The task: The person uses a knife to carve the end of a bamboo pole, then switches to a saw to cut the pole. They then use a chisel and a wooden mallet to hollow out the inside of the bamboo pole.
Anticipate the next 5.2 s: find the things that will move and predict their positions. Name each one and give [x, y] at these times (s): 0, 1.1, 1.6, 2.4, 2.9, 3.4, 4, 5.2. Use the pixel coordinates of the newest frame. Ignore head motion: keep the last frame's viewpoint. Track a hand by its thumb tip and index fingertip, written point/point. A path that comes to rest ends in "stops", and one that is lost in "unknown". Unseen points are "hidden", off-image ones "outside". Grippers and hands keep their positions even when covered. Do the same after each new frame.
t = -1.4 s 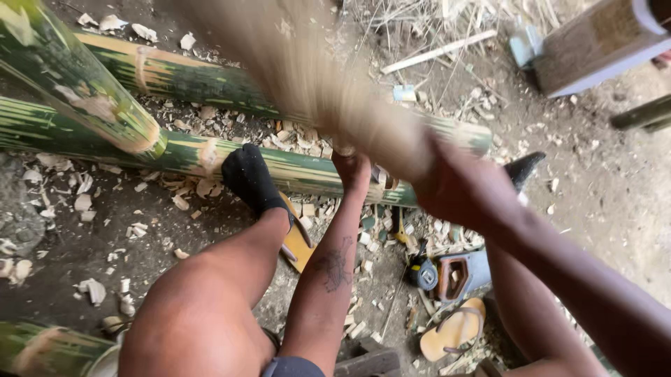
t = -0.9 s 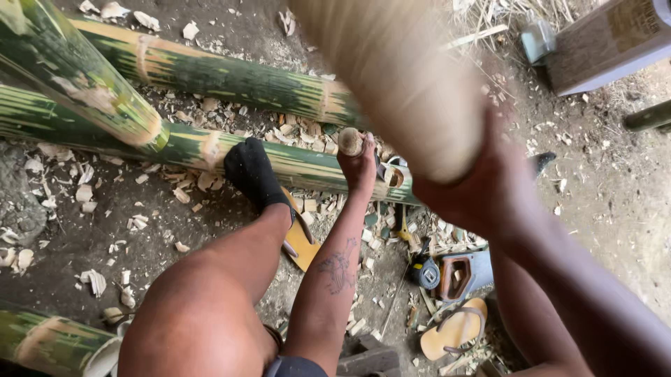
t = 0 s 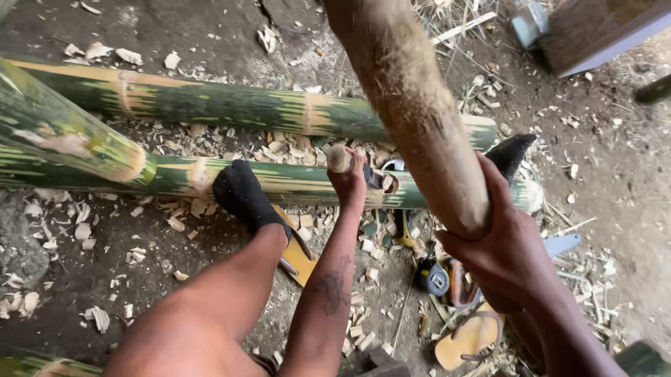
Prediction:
wooden club mallet: [425, 131] [409, 214] [415, 195] [517, 1] [471, 41] [393, 115] [403, 213] [409, 198]
wooden-handled chisel: [349, 165] [329, 149] [331, 141] [335, 146] [342, 142] [367, 158] [311, 157] [322, 152]
left hand: [357, 152]/[353, 151] [320, 125]/[318, 128] [333, 116]/[331, 120] [344, 125]/[344, 127] [355, 124]/[349, 124] [381, 165]/[367, 153] [303, 139]/[299, 141] [324, 126]/[321, 127]
right hand: [436, 238]/[470, 155] [410, 275]/[434, 236] [413, 258]/[440, 209] [430, 138]/[436, 48] [438, 137]/[477, 35] [430, 221]/[458, 150] [404, 273]/[431, 232] [410, 261]/[439, 208]

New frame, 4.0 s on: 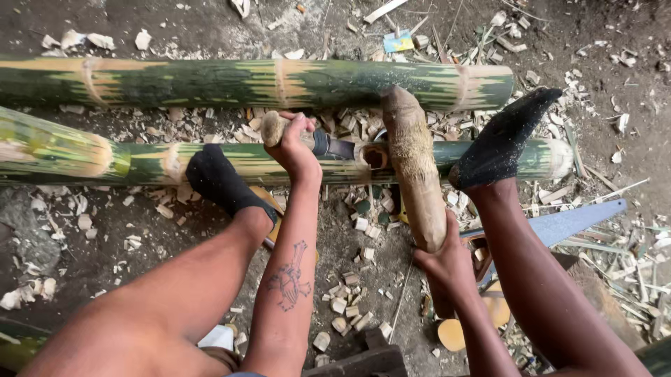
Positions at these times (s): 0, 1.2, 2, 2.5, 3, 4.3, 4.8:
wooden club mallet: [420, 194] [419, 180] [303, 4] [234, 36] [298, 68] [402, 201] [394, 214]
wooden-handled chisel: [309, 140] [321, 135] [326, 133] [328, 126] [333, 120] [334, 144] [371, 132]
left hand: [300, 122]/[296, 125] [321, 106]/[318, 108] [334, 114]/[331, 118] [344, 112]/[340, 111] [349, 110]/[342, 104] [340, 150]/[339, 132] [398, 120]/[387, 114]
right hand: [420, 258]/[452, 214] [420, 248]/[454, 190] [332, 129]/outside [372, 149]/[347, 21] [398, 184]/[392, 84] [393, 259]/[426, 218] [377, 259]/[400, 228]

